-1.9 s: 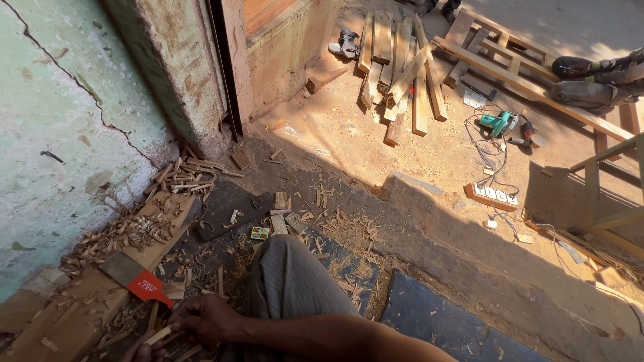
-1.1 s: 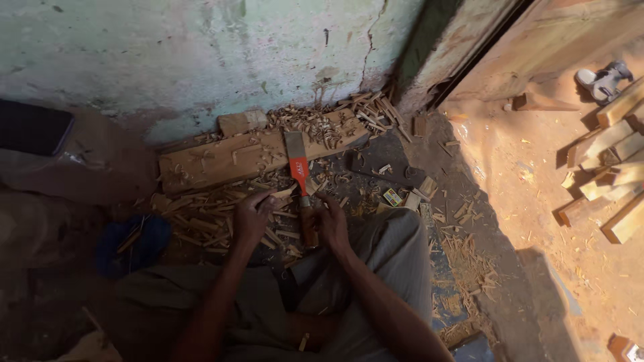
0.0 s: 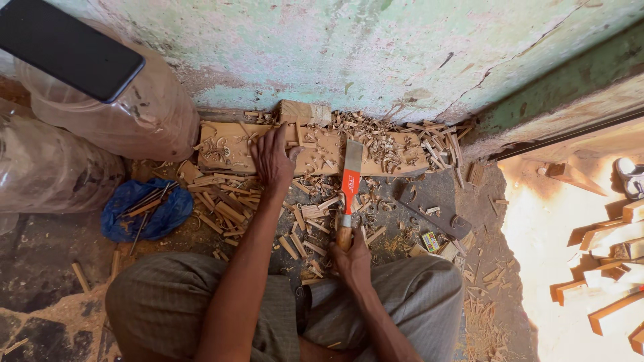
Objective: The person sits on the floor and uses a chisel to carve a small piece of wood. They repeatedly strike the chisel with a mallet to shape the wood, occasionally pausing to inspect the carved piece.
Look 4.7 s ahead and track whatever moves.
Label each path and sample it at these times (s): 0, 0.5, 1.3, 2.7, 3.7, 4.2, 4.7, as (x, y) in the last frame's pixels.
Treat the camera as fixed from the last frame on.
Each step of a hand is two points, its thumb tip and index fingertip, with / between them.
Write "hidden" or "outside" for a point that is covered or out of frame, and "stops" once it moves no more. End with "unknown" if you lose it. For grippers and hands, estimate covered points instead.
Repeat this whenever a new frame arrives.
wide red chisel with wooden handle: (349, 195) (321, 185) (309, 178) (344, 191) (316, 199) (308, 179) (346, 186)
left hand: (301, 149)/(281, 122) (304, 145)/(271, 116) (296, 149)/(270, 119) (304, 148)/(307, 139) (290, 154)/(279, 125) (286, 147)/(274, 118) (301, 149)/(309, 138)
right hand: (330, 241)/(345, 228) (336, 239)/(345, 218) (324, 217)/(330, 204) (344, 243)/(361, 218) (337, 252)/(342, 236) (323, 222)/(327, 207) (357, 232)/(363, 216)

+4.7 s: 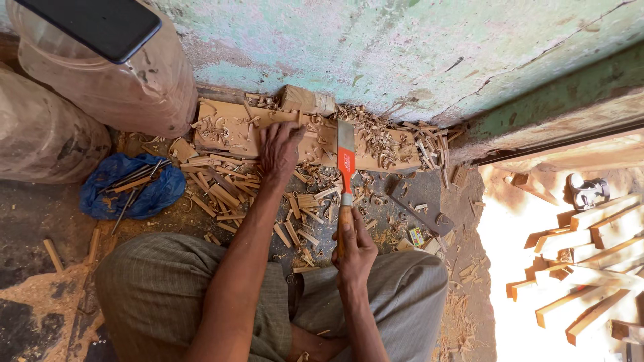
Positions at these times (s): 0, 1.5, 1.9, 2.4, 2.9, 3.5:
wide red chisel with wooden handle: (346, 176) (318, 186) (309, 164) (338, 177) (315, 181) (310, 164)
left hand: (293, 136)/(304, 125) (283, 138)/(275, 108) (280, 140)/(273, 106) (299, 142)/(302, 130) (293, 135)/(300, 131) (282, 132)/(293, 125)
right hand: (347, 224)/(353, 208) (329, 235)/(333, 219) (317, 205)/(320, 192) (340, 228)/(346, 210) (323, 234)/(327, 216) (312, 203)/(316, 191)

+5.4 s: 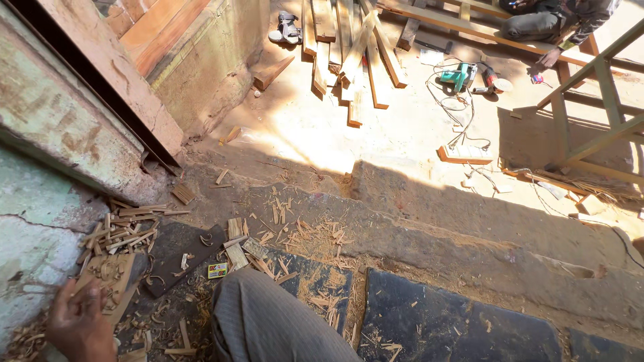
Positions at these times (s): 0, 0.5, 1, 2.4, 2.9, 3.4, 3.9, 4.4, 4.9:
left hand: (96, 291)/(81, 285) outside outside outside outside outside outside outside outside

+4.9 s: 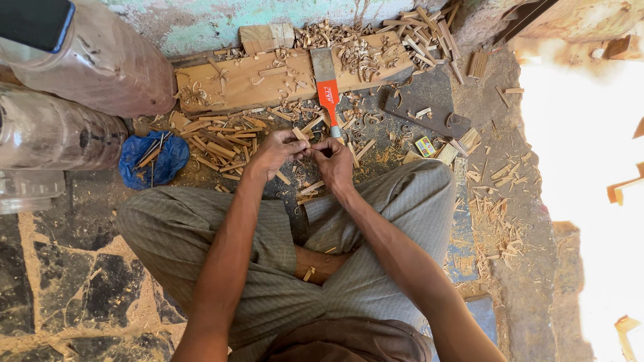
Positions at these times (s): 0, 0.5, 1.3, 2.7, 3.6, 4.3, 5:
small wooden peg: (301, 138) (275, 119) (274, 127) (258, 121) (310, 136) (285, 111) (288, 85)
left hand: (304, 143)/(307, 139) (277, 121)/(281, 122) (280, 135)/(272, 137) (281, 137)/(269, 136) (304, 134)/(307, 131) (282, 103)/(285, 95) (286, 81)/(284, 70)
right hand: (311, 150)/(312, 151) (320, 146)/(317, 147) (321, 163)/(314, 157) (314, 150)/(309, 142) (321, 140)/(321, 125) (345, 126)/(342, 120) (344, 160)/(359, 138)

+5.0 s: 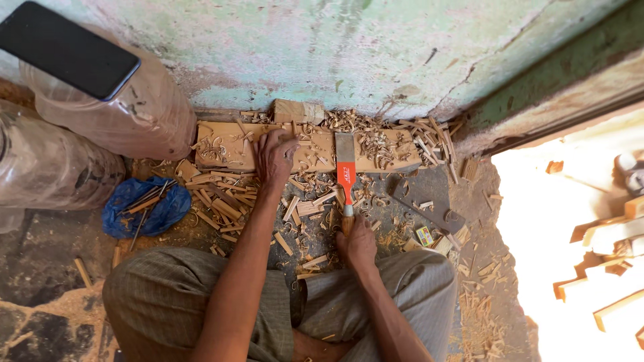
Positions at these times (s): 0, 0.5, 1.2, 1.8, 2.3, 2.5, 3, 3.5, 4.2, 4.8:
wide red chisel with wooden handle: (347, 187) (359, 190) (321, 190) (320, 181) (314, 169) (318, 179) (355, 187) (348, 186) (351, 188) (323, 194)
small wooden peg: (298, 152) (301, 136) hidden hidden hidden hidden (295, 130) (296, 132) (298, 133) hidden
left hand: (296, 148)/(297, 139) (307, 143)/(304, 131) (299, 143)/(275, 117) (297, 141)/(269, 112) (296, 140)/(269, 112) (297, 144)/(271, 118) (295, 142)/(295, 128) (288, 141)/(292, 129) (298, 147)/(291, 132) (303, 149)/(275, 118)
right hand: (339, 232)/(355, 213) (360, 248)/(378, 223) (335, 240)/(340, 225) (331, 221)/(335, 207) (328, 219)/(332, 206) (327, 214)/(331, 201) (349, 232)/(362, 208) (341, 234)/(355, 214) (341, 243)/(360, 216) (336, 246)/(339, 229)

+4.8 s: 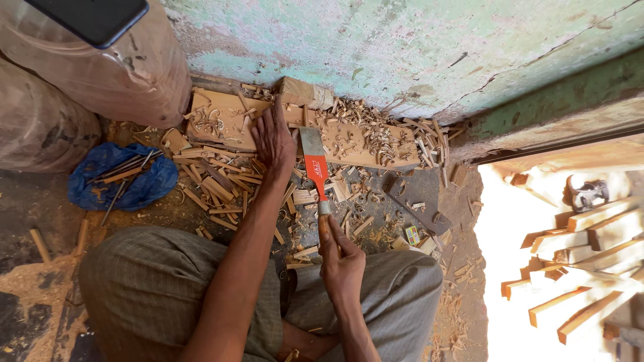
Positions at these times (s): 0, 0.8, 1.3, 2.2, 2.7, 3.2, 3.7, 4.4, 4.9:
wide red chisel with wooden handle: (319, 182) (320, 179) (311, 156) (328, 165) (316, 177) (311, 155) (314, 173) (319, 162) (337, 174)
left hand: (297, 131)/(273, 94) (294, 133)/(271, 95) (281, 124)/(271, 91) (296, 131)/(285, 103) (283, 127)/(278, 94) (279, 119)/(272, 88) (281, 124)/(273, 93) (289, 127)/(276, 94) (293, 104)/(301, 99)
right hand: (326, 235)/(329, 219) (327, 225)/(329, 210) (313, 194)/(313, 182) (325, 220)/(338, 201) (321, 231)/(327, 214) (320, 205)/(325, 194) (318, 217)/(323, 205) (323, 210)/(332, 189) (341, 208)/(343, 199)

